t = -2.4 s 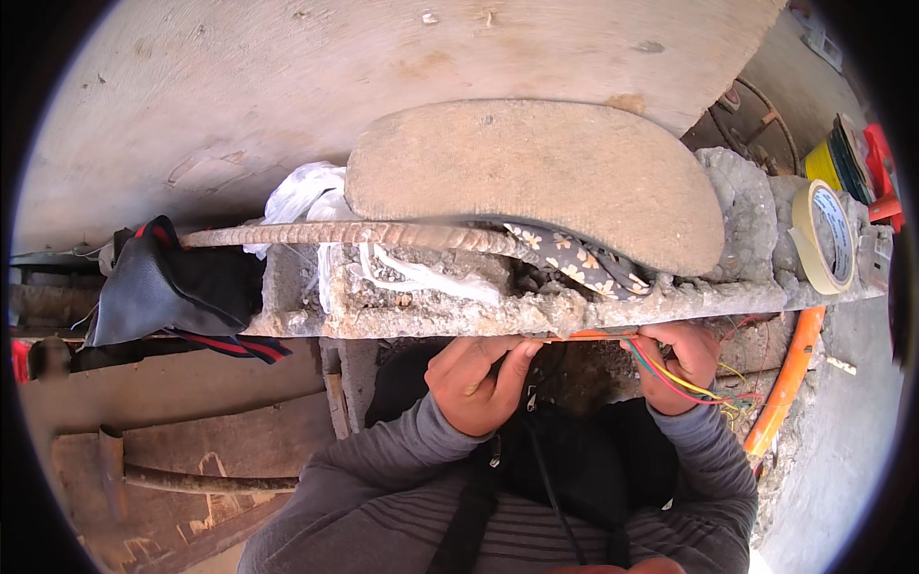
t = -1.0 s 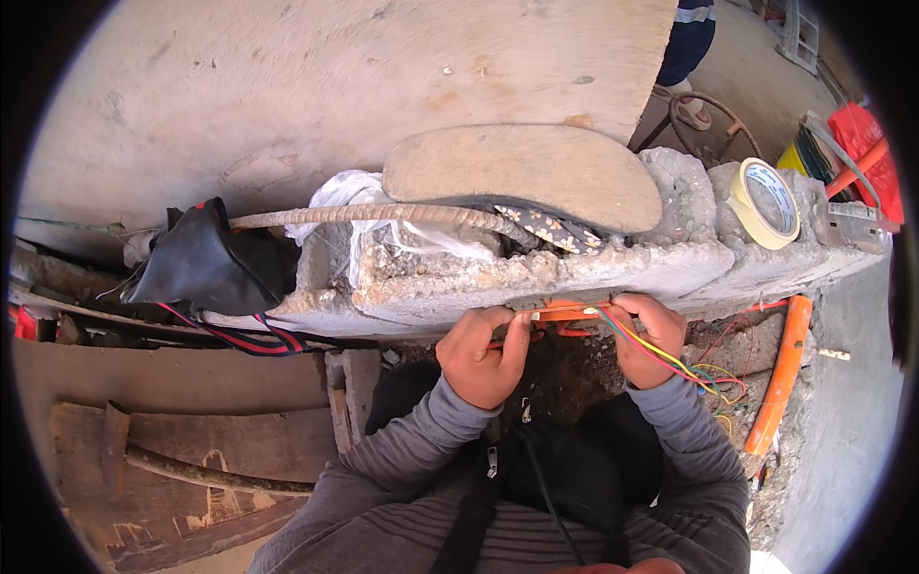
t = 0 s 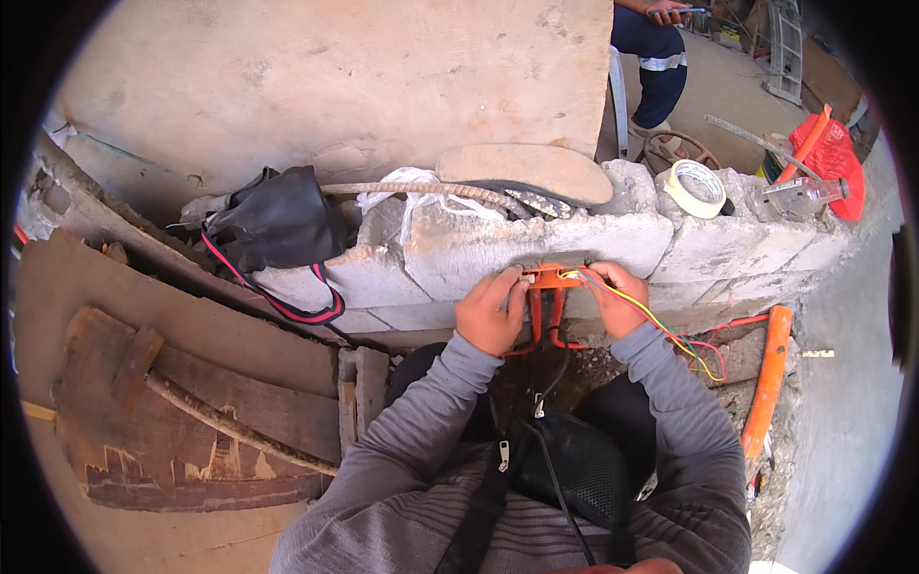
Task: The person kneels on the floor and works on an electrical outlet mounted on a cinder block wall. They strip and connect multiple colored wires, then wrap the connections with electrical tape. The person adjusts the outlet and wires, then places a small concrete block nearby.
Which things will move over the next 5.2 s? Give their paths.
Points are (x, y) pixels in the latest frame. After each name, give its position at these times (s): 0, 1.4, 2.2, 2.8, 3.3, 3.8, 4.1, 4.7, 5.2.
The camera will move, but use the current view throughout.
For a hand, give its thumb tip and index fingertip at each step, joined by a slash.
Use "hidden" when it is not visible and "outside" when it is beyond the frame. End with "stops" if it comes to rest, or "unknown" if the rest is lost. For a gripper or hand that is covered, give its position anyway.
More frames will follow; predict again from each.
left hand: (521, 283)/(516, 270) (498, 275)/(495, 275) (510, 271)/(504, 268) (507, 269)/(524, 251) (505, 273)/(498, 273) (494, 250)/(512, 287) (470, 270)/(492, 297) (471, 284)/(487, 301) (488, 320)/(506, 337)
right hand: (584, 275)/(590, 271) (591, 272)/(591, 275) (596, 269)/(589, 269) (589, 267)/(581, 266) (586, 316)/(569, 304) (623, 355)/(606, 347) (621, 365)/(608, 358) (601, 360)/(595, 355) (659, 325)/(644, 320)

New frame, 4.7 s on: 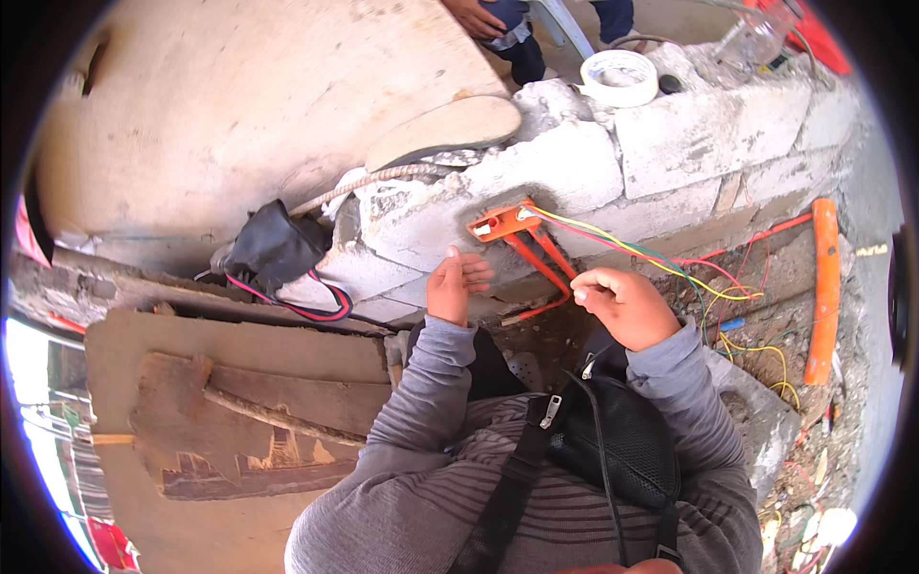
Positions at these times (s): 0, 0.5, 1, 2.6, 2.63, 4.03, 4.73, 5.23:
left hand: (448, 247)/(476, 259) (472, 276)/(498, 289) (483, 283)/(502, 290) (427, 277)/(422, 273) (429, 275)/(424, 271) (482, 308)/(481, 310) (460, 302)/(462, 303) (499, 224)/(487, 235)
right hand: (584, 293)/(581, 288) (646, 241)/(633, 240) (683, 212)/(668, 232) (768, 196)/(747, 214) (768, 190)/(746, 207) (698, 120)/(688, 140) (593, 239)/(586, 253) (615, 182)/(627, 174)

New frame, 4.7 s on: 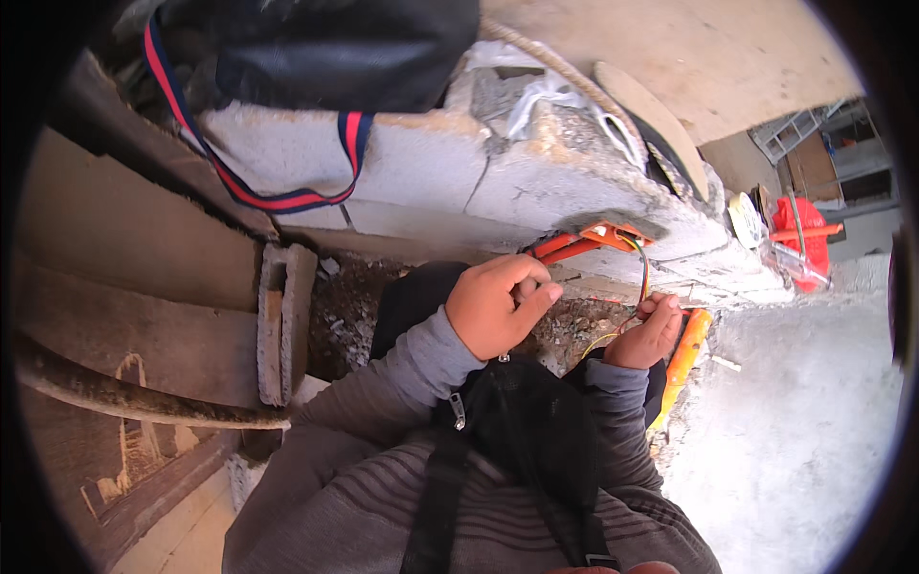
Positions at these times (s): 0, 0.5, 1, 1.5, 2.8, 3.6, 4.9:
left hand: (552, 292)/(539, 289) (592, 224)/(567, 221) (585, 227)/(568, 235) (581, 233)/(568, 243) (573, 229)/(562, 235) (562, 239)/(573, 216) (577, 263)/(581, 213)
right hand: (675, 300)/(652, 301) (676, 256)/(670, 248) (682, 259)/(677, 254) (681, 259)/(680, 257) (678, 247)/(678, 253) stops

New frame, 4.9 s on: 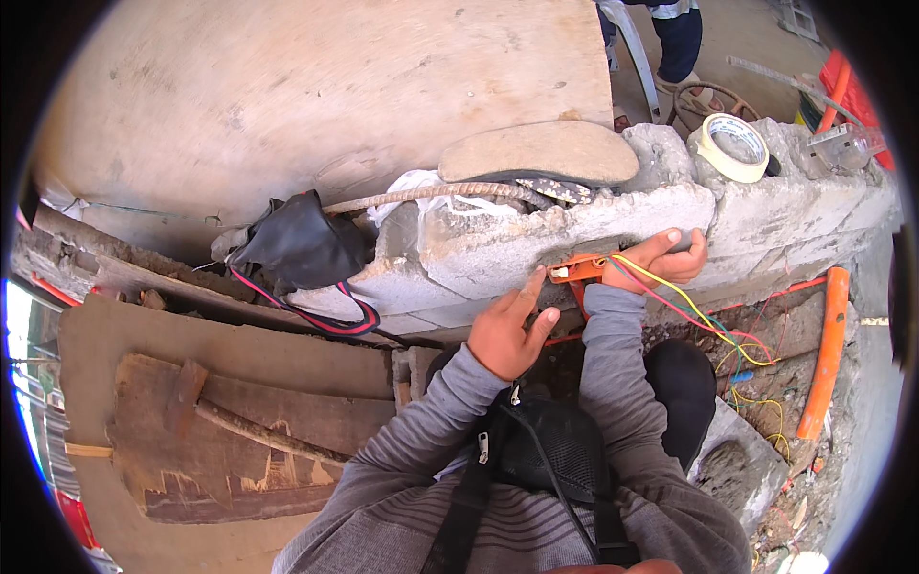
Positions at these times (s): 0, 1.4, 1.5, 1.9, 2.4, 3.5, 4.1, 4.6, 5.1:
orange electrical outlet box: (579, 267) (593, 261) (594, 257) (598, 258) (599, 256) (601, 252) (605, 251) (589, 253) (583, 253)
left hand: (554, 312)/(539, 265) (563, 263)/(564, 281) (561, 257)/(565, 277) (562, 254)/(565, 274) (560, 254)/(560, 279) (564, 258)/(566, 272) (564, 253)/(564, 268) (538, 270)/(538, 262) (530, 271)/(529, 259)
right hand: (676, 228)/(696, 231) (582, 268)/(588, 261) (571, 257)/(579, 257) (561, 244)/(570, 264) (566, 242)/(571, 260) (567, 248)/(570, 257) (564, 251)/(565, 258) (653, 270)/(651, 267) (616, 249)/(617, 240)

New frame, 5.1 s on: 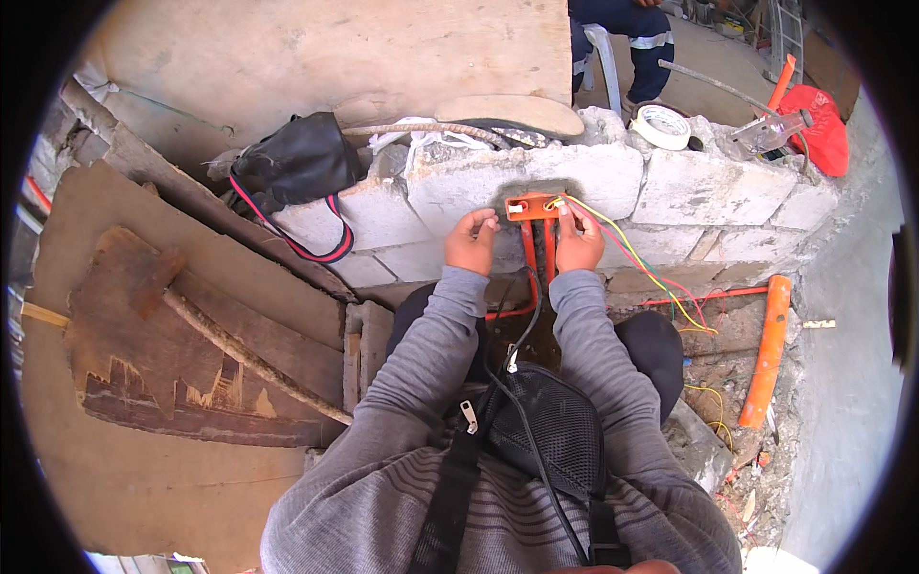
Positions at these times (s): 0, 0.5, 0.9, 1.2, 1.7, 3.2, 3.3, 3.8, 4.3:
left hand: (489, 219)/(489, 211) (506, 214)/(522, 195) (488, 208)/(491, 198) (500, 227)/(500, 226) (483, 246)/(480, 250) (438, 134)/(425, 107) (439, 136)/(430, 109) (436, 132)/(437, 105) (441, 139)/(429, 107)
right hand: (563, 208)/(565, 203) (573, 215)/(568, 190) (579, 217)/(584, 206) (587, 227)/(587, 224) (583, 271)/(577, 275) (569, 289)/(583, 286) (570, 296)/(583, 287) (579, 295)/(595, 294) (578, 305)/(594, 300)

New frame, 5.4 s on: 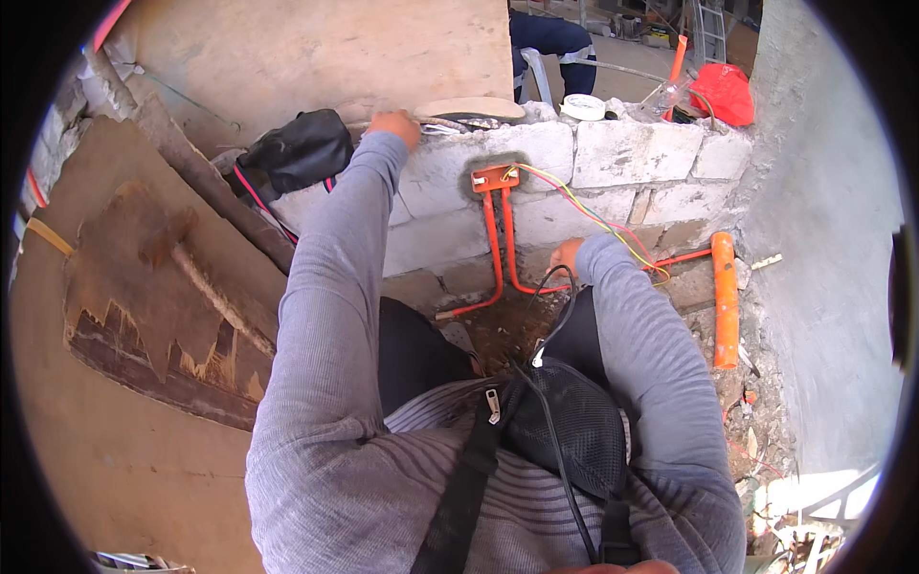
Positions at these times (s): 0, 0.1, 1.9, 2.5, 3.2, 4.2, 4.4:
left hand: (414, 124)/(400, 118) (408, 125)/(394, 119) (484, 189)/(487, 165) (473, 204)/(473, 193) (493, 219)/(482, 229) (462, 309)/(459, 309) (470, 306)/(463, 303)
right hand: (547, 273)/(560, 268) (540, 271)/(552, 267) (505, 230)/(516, 234) (510, 232)/(516, 235) (514, 235)/(518, 241) (520, 238)/(519, 243) (521, 239)/(520, 243)

